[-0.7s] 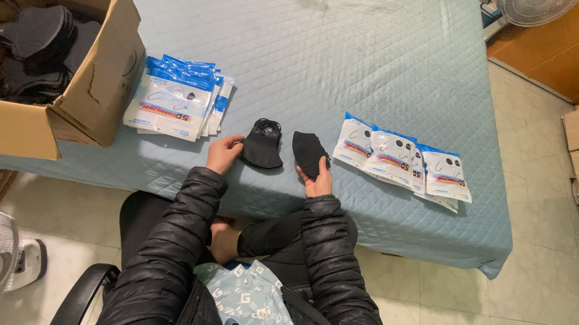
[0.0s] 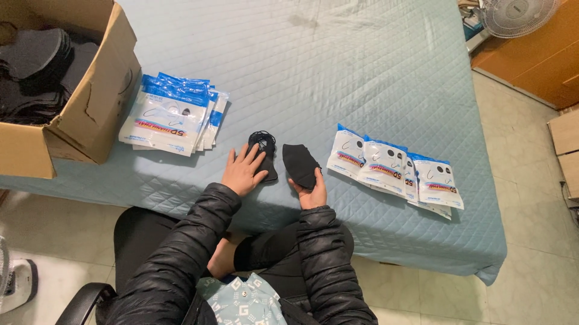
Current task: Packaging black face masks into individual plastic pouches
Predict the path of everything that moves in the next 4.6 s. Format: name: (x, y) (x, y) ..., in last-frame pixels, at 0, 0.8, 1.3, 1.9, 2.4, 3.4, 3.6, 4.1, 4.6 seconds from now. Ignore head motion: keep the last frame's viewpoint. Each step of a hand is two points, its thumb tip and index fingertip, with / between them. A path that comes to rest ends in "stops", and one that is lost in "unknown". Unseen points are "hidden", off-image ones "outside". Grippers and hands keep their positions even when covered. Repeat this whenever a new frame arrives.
bunch of black face masks: (300, 164) (292, 166) (305, 163) (300, 164) (288, 167) (302, 164) (301, 162) (299, 163) (289, 169)
black face mask: hidden (281, 164) (267, 148) (258, 159) (259, 168) (259, 168) hidden hidden hidden
black face mask: hidden hidden hidden hidden (278, 163) (267, 146) (257, 156) (257, 158) (257, 148)
left hand: (267, 171)/(264, 153) (269, 160)/(268, 155) (248, 146)/(249, 136) (238, 160)/(240, 151) (248, 155)/(248, 145) (246, 146)/(246, 140) (235, 157)/(236, 151) (237, 160)/(238, 152) (254, 158)/(255, 150)
right hand: (316, 166)/(308, 164) (294, 169)/(293, 163) (315, 167)/(313, 163) (317, 166)/(307, 162) (297, 169)/(292, 163) (311, 166)/(307, 162) (313, 167)/(310, 163) (310, 169)/(308, 163) (289, 171)/(290, 164)

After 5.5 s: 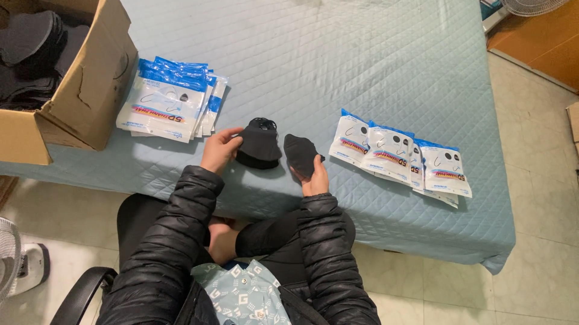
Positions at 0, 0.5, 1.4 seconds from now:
bunch of black face masks: (301, 154) (294, 158) (274, 151)
left hand: (241, 138)/(241, 129) (239, 147)/(236, 136) (255, 143)/(258, 135)
right hand: (318, 153)/(310, 150) (310, 154)/(303, 151) (305, 154)/(288, 156)

